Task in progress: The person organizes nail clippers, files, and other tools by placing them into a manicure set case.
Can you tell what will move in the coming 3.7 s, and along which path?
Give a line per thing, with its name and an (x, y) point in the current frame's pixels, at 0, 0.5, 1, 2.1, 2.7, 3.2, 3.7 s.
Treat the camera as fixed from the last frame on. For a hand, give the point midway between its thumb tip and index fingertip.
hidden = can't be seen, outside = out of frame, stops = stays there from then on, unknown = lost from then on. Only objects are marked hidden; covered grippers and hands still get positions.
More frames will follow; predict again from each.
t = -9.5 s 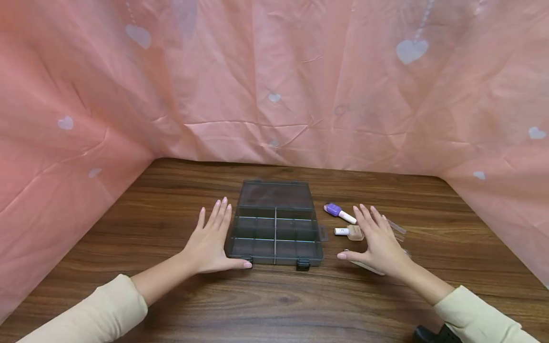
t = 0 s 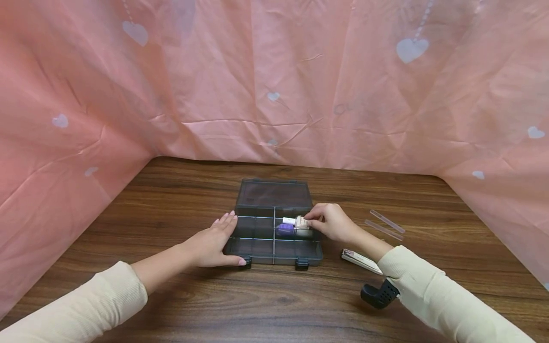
large silver nail clipper: (362, 261) (362, 261) (362, 261) (363, 260) (359, 258) (354, 248) (335, 238)
right hand: (311, 222) (326, 228) (348, 244) (371, 267) (369, 262) (364, 252) (347, 242)

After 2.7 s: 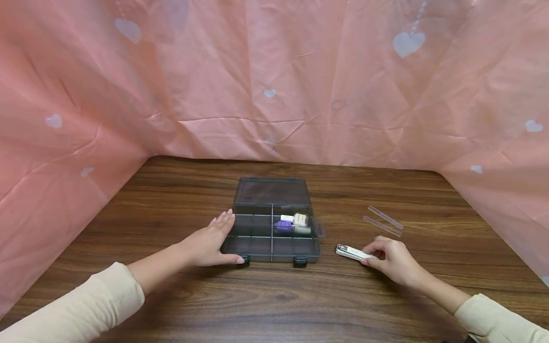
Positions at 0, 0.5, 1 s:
large silver nail clipper: (357, 254) (352, 245) (333, 235)
right hand: (367, 258) (362, 248) (345, 239)

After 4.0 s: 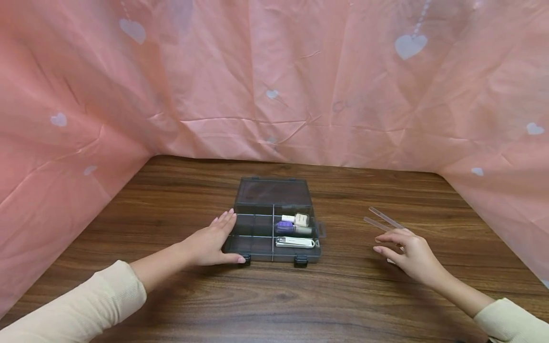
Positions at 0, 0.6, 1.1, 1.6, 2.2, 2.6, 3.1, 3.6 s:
small silver nail clipper: hidden (398, 264) (402, 266) (401, 265) (390, 260) (375, 252) (355, 242) (340, 234)
right hand: (380, 245) (404, 259) (412, 269) (414, 271) (403, 264) (387, 256) (367, 246) (351, 239)

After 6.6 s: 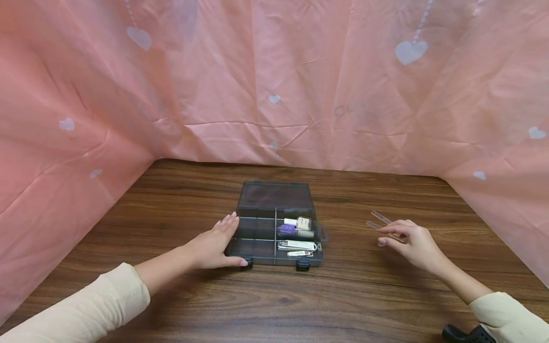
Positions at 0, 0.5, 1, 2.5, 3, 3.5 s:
clear artificial nail tip: (383, 243) (383, 243) (383, 244) (355, 223) (337, 220) (316, 221)
right hand: (384, 237) (390, 244) (389, 245) (364, 224) (345, 222) (327, 224)

